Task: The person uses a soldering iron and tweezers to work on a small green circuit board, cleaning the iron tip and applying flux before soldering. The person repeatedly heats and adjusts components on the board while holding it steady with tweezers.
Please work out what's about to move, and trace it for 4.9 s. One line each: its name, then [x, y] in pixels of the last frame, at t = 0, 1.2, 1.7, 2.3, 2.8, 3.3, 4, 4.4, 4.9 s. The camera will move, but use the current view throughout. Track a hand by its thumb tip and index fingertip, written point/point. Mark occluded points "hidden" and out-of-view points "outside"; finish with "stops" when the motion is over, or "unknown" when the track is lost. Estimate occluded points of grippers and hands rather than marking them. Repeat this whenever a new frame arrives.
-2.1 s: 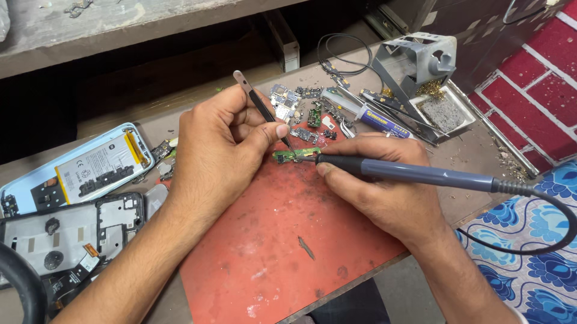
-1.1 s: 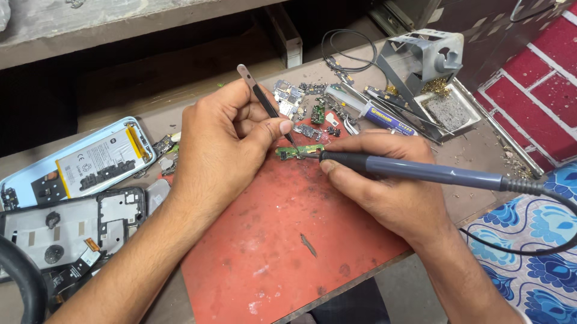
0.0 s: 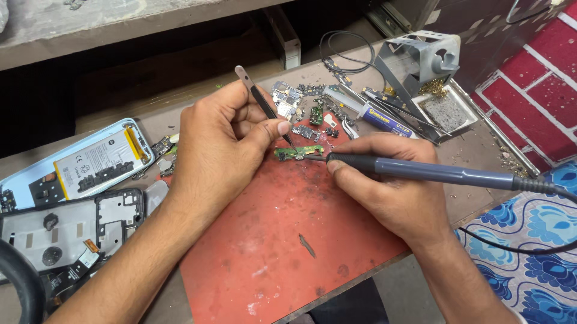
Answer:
blue-grey soldering iron: [419, 171] [417, 171] [419, 167] [421, 165] [417, 166] [417, 166] [416, 130] [435, 120] [422, 103]
right hand: [337, 167]/[337, 156] [335, 164]/[336, 154] [336, 166]/[337, 154] [337, 165]/[338, 155] [333, 164]/[334, 152] [334, 164]/[334, 150] [338, 155]/[332, 143] [349, 136]/[343, 123] [341, 133]/[340, 127]

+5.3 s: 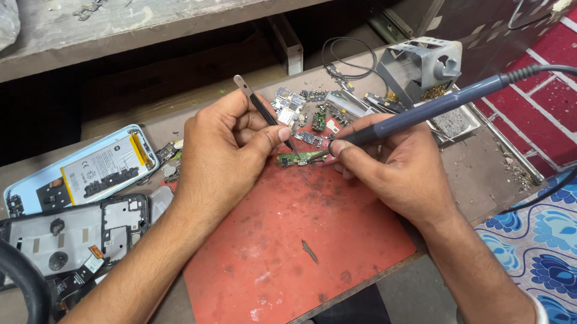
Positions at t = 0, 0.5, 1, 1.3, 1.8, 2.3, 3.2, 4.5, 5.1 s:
blue-grey soldering iron: [415, 115] [415, 117] [414, 120] [415, 119] [415, 117] [416, 116] [415, 119] [411, 128] [410, 129]

